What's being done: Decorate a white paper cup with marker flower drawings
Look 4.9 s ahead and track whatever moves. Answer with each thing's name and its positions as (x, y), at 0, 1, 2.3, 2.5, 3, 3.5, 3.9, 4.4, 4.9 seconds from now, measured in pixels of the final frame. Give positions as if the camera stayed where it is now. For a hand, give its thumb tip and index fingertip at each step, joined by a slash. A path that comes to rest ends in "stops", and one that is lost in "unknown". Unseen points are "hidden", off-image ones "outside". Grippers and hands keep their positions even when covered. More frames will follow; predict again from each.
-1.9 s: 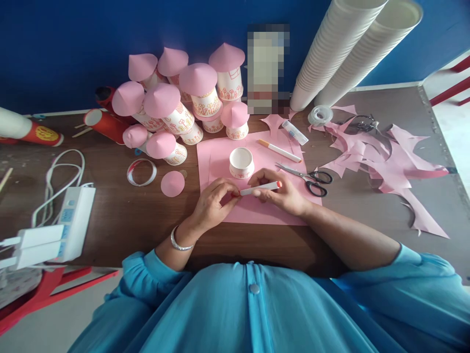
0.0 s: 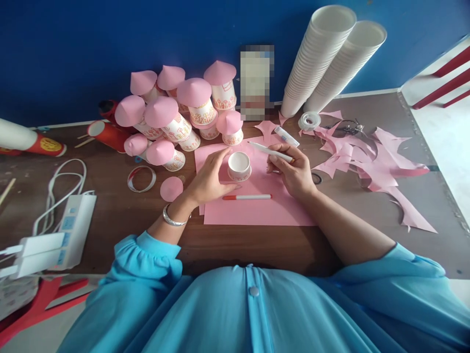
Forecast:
white paper cup with flower drawings: (239, 167) (232, 149) (236, 151) stops
white marker with orange end: (271, 153) (273, 167) (272, 186) stops
orange marker cap: (221, 183) (224, 193) stops
left hand: (239, 185)/(233, 150) (231, 139)/(243, 141) (235, 144)/(245, 144) (237, 145)/(247, 143) stops
right hand: (271, 155)/(270, 150) (263, 169)/(259, 162) (253, 180)/(249, 176) (253, 181)/(249, 175) (253, 179)/(249, 175) stops

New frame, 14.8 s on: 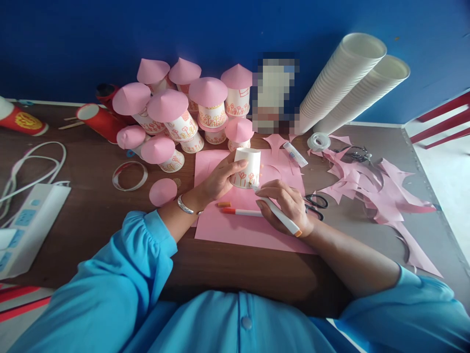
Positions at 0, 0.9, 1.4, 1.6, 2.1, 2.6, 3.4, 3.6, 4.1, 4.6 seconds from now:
left hand: (249, 159)/(260, 158) (245, 158)/(256, 155) (242, 154)/(252, 148) (242, 154)/(251, 153) (245, 157)/(251, 159) (246, 157)/(251, 160) (246, 158)/(254, 160) (246, 159)/(254, 160) (251, 162)/(256, 165) (244, 157)/(256, 156)

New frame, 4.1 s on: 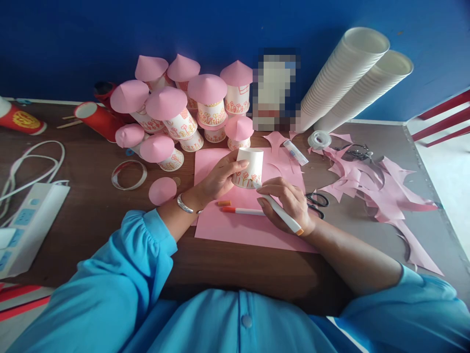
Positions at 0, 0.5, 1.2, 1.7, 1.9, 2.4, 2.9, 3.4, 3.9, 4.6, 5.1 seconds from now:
left hand: (251, 160)/(256, 163) (244, 155)/(256, 154) (248, 158)/(257, 156) (249, 159)/(258, 161) (250, 160)/(259, 161) (248, 160)/(257, 157) (252, 160)/(259, 159) (253, 163)/(255, 164) (244, 155)/(255, 154) (248, 161)/(259, 152) (248, 161)/(258, 154)

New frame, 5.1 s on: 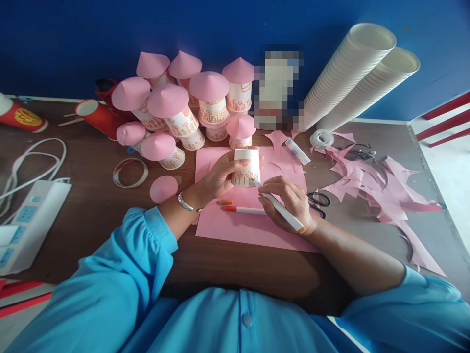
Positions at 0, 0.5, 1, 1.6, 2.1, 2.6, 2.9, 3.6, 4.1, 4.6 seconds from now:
left hand: (250, 160)/(260, 153) (250, 161)/(262, 150) (255, 162)/(266, 149) (245, 155)/(257, 144) (251, 158)/(261, 150) (249, 160)/(261, 150) (249, 159)/(260, 150) (251, 162)/(262, 152) (254, 163)/(264, 154) (246, 158)/(257, 150)
right hand: (262, 195)/(258, 193) (261, 199)/(257, 199) (260, 198)/(255, 197) (261, 202)/(256, 200) (261, 201)/(255, 199) (259, 199)/(255, 198) (262, 197)/(258, 196) (260, 200)/(254, 198) (258, 201)/(254, 199) (258, 205)/(252, 202)

